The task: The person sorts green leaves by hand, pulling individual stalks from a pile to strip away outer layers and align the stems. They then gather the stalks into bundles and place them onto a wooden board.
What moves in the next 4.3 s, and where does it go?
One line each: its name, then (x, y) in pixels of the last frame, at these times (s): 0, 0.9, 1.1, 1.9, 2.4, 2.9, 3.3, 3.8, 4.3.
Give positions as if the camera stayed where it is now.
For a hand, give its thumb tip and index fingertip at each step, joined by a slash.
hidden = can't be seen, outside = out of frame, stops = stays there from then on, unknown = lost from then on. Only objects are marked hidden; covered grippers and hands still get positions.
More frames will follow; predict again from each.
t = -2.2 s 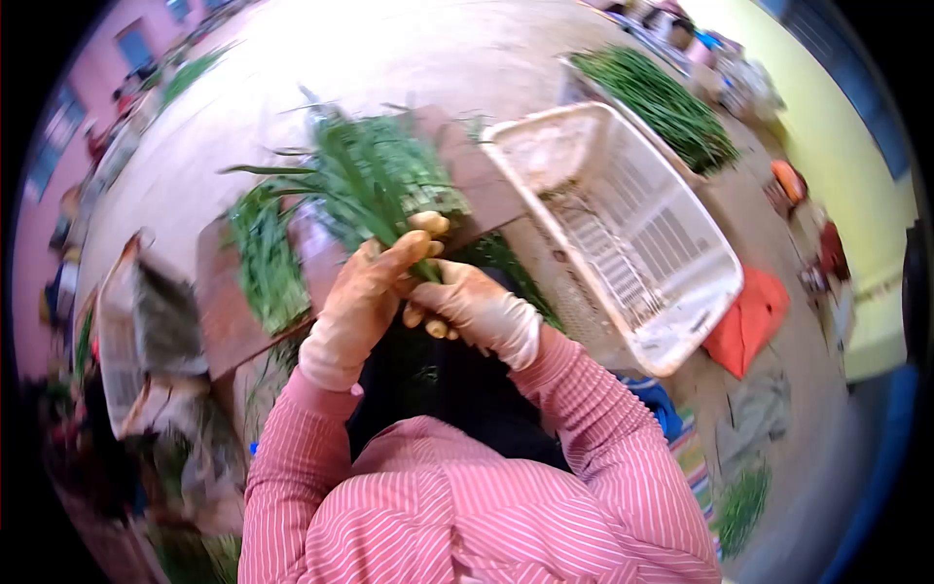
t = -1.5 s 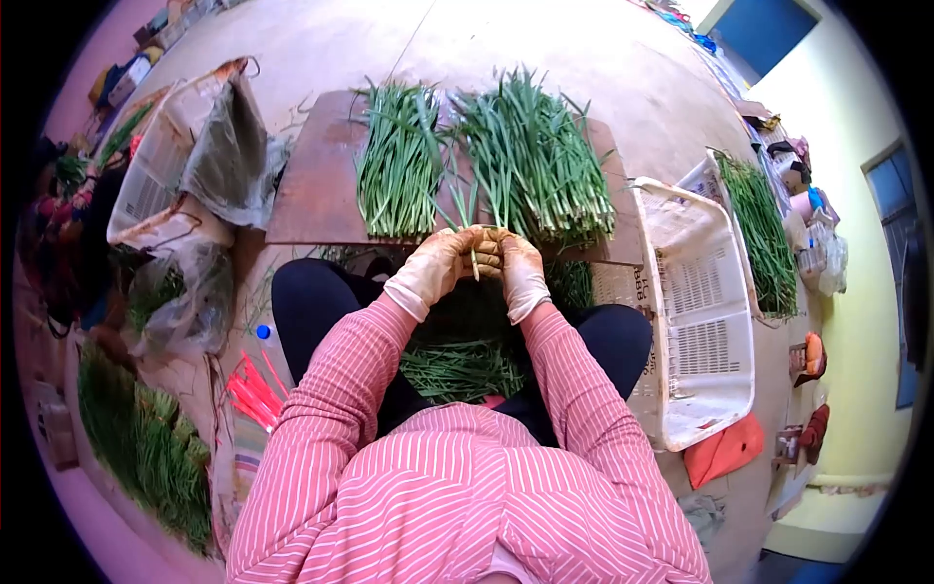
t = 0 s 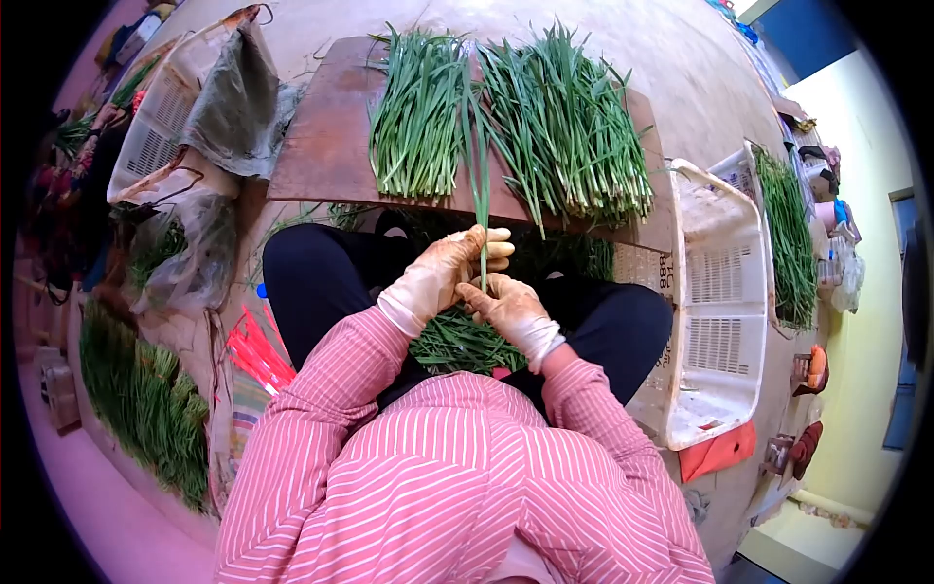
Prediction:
single green chive stalk: (480, 197) (445, 190) (452, 191) (394, 85) (397, 79) hidden hidden hidden hidden
left hand: (479, 224)/(505, 235) (452, 205)/(466, 203) (480, 219)/(484, 216) (412, 98)/(405, 103) (419, 97)/(407, 105) (419, 112)/(404, 115) (419, 123)/(394, 103) (422, 132)/(401, 106) (417, 111)/(396, 93)
right hand: (464, 290)/(471, 298) (509, 269)/(511, 264) (474, 275)/(475, 275) (490, 281)/(495, 292) (486, 283)/(492, 295) (416, 228)/(438, 220) (396, 196)/(411, 168) (391, 196)/(415, 163) (513, 209)/(544, 219)

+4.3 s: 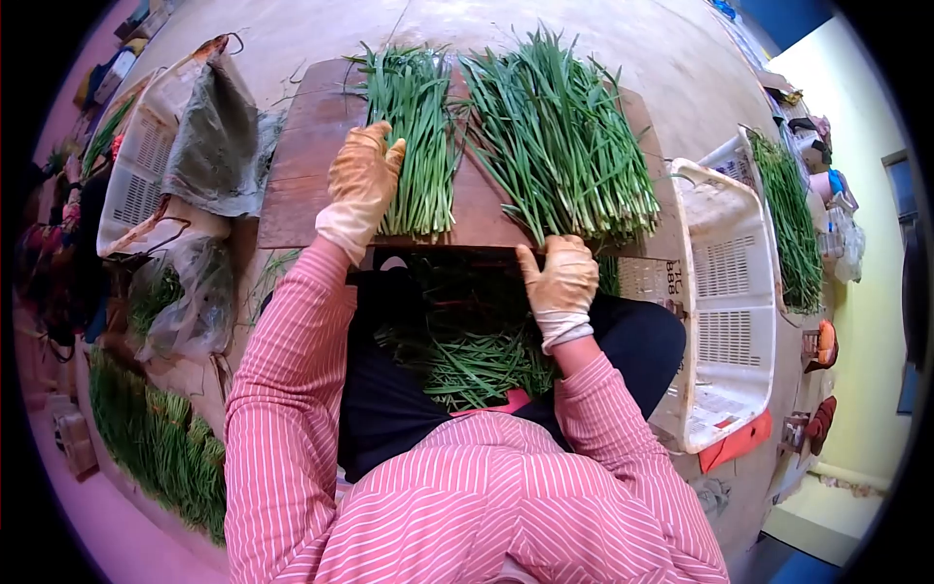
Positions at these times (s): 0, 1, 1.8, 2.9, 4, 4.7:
single green chive stalk: (514, 190) (487, 251) (497, 246) (504, 251) (498, 245) (475, 235)
left hand: (403, 143)/(379, 124) (509, 268)/(520, 275) (486, 261)/(512, 264) (488, 267)/(500, 269) (484, 250)/(504, 258) (504, 265)/(495, 278)
right hand: (517, 243)/(550, 248) (506, 296)/(506, 308) (520, 304)/(503, 311) (501, 277)/(497, 283) (517, 279)/(489, 306) (485, 335)/(494, 344)

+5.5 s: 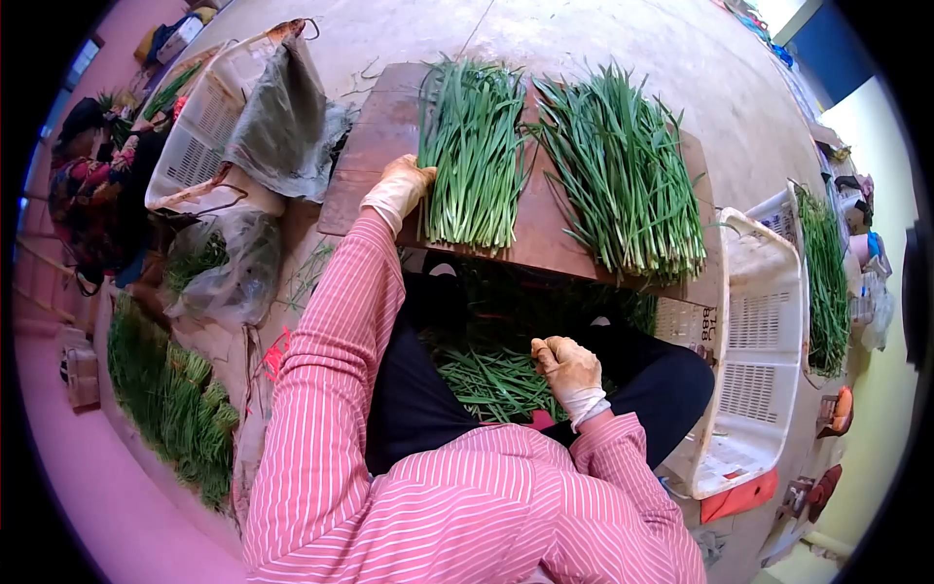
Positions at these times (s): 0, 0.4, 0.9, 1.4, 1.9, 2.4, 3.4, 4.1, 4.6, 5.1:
bunch of green chives: hidden hidden hidden hidden hidden hidden (616, 171) (630, 167) (592, 177) (592, 165)
large pile of green chives: (625, 178) (625, 178) (625, 178) (625, 178) (625, 178) (625, 178) (628, 175) (641, 171) (657, 187) (676, 194)
left hand: (430, 169)/(423, 167) (433, 191)/(425, 171) (439, 197)/(429, 173) (454, 211)/(423, 171) (460, 214)/(432, 177) (454, 183)/(442, 169) (608, 221)/(581, 241) (639, 221)/(641, 223) (570, 219)/(577, 214) (600, 215)/(602, 216)
right hand: (535, 344)/(542, 349) (467, 196)/(471, 186) (464, 184)/(455, 158) (460, 168)/(461, 161) (464, 185)/(465, 178) (445, 158)/(453, 155) (663, 217)/(706, 219) (653, 236)/(703, 203) (659, 219)/(695, 187) (590, 238)/(599, 215)

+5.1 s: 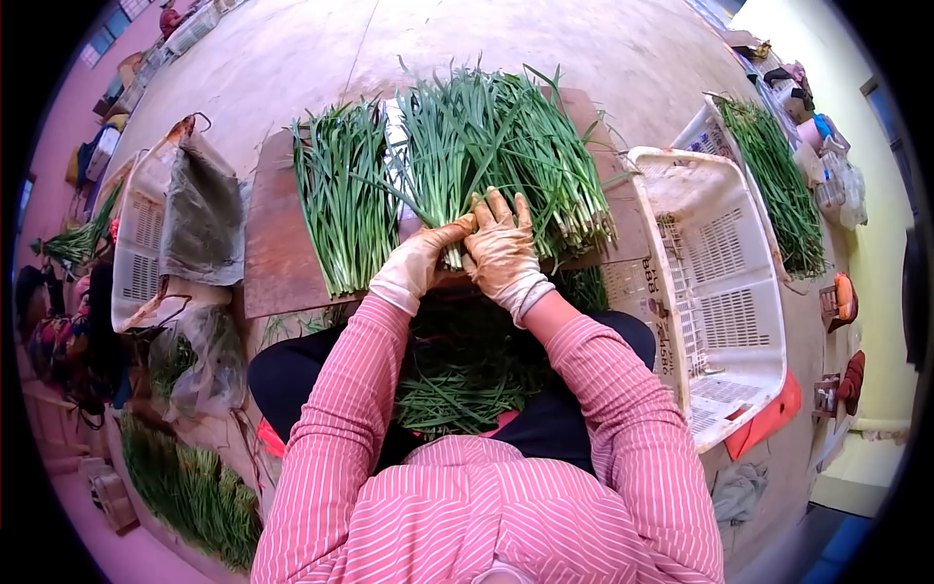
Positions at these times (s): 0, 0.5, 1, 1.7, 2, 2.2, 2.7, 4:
bunch of green chives: (442, 172) (415, 186) (406, 196) (341, 221) (487, 240) (488, 232) (524, 262) (614, 261)
large pile of green chives: (543, 164) (531, 160) (527, 164) (506, 172) stops
left hand: (464, 219)/(474, 217) (414, 236)/(429, 236) (412, 254)/(429, 256) (381, 330)/(389, 333) (443, 350)/(414, 284) (443, 368)/(417, 285) (462, 352)/(427, 298) (535, 368)/(499, 371)
right hand: (467, 244)/(470, 217) (474, 228)/(481, 187) (453, 249)/(455, 182) (434, 326)/(447, 214) (503, 233)/(460, 215) (496, 214)/(463, 211) (528, 245)/(517, 194) (625, 261)/(605, 207)

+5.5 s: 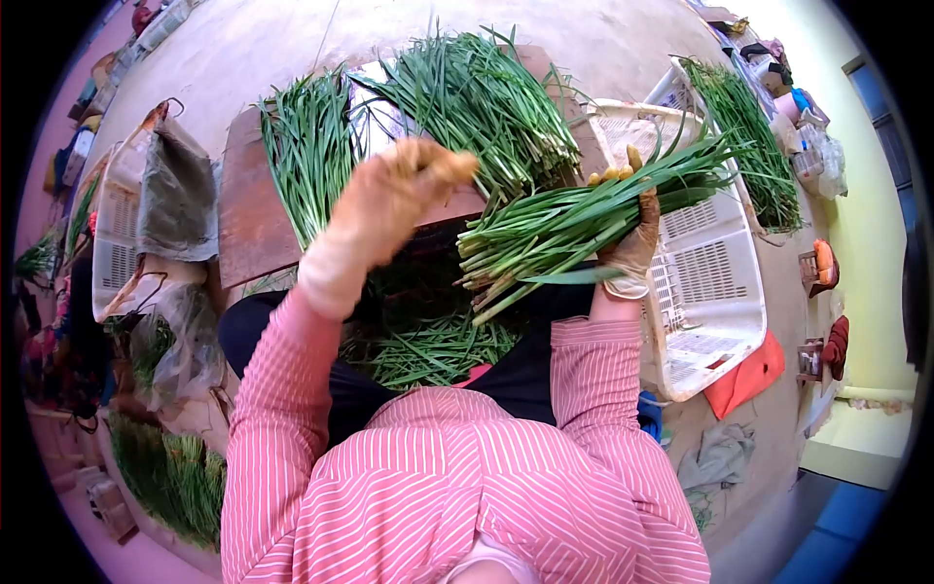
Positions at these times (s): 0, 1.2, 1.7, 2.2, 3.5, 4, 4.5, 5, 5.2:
bunch of green chives: (584, 222) (574, 225) (557, 235) (563, 225) (534, 181) (371, 141) (396, 54) (354, 62) (311, 99)
left hand: (474, 169)/(458, 173) (492, 247)/(489, 220) (396, 257)/(418, 256) (445, 297)/(439, 286) (456, 316)/(410, 181) (412, 244)/(414, 183) (412, 123)/(370, 63) (430, 152)/(410, 101) (409, 193)/(393, 124)
right hand: (651, 187)/(630, 154) (651, 186)/(629, 135) (654, 184)/(625, 134) (658, 185)/(632, 136) (536, 163)/(525, 141) (334, 213)/(353, 158) (334, 112)/(349, 80) (279, 108)/(294, 70) (216, 161)/(233, 116)

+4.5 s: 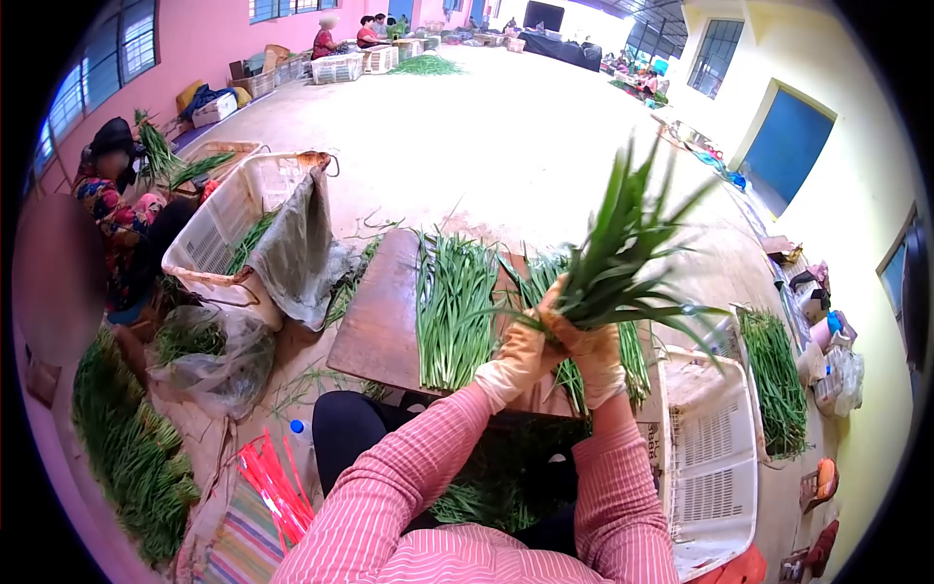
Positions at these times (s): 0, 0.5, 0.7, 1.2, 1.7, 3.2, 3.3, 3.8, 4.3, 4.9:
bunch of green chives: (591, 299) (568, 293) (550, 312) (397, 390) (377, 419) (358, 420) (359, 420) (363, 419) (345, 381) (365, 384)
left hand: (577, 347)/(567, 291) (572, 367)/(576, 328) (562, 393)/(567, 343) (373, 348)/(374, 332) (328, 377)/(336, 371) (298, 382)/(304, 380) (300, 381)/(306, 378) (305, 379)/(315, 376) (289, 351)/(295, 349) (309, 351)/(314, 349)
right hand: (544, 320)/(557, 301) (539, 311)/(548, 286) (518, 332)/(519, 300) (590, 364)/(592, 339) (444, 452)/(450, 418) (537, 427)/(541, 422) (517, 431)/(525, 408) (503, 443)/(500, 437) (520, 436)/(540, 399) (550, 413)/(551, 406)

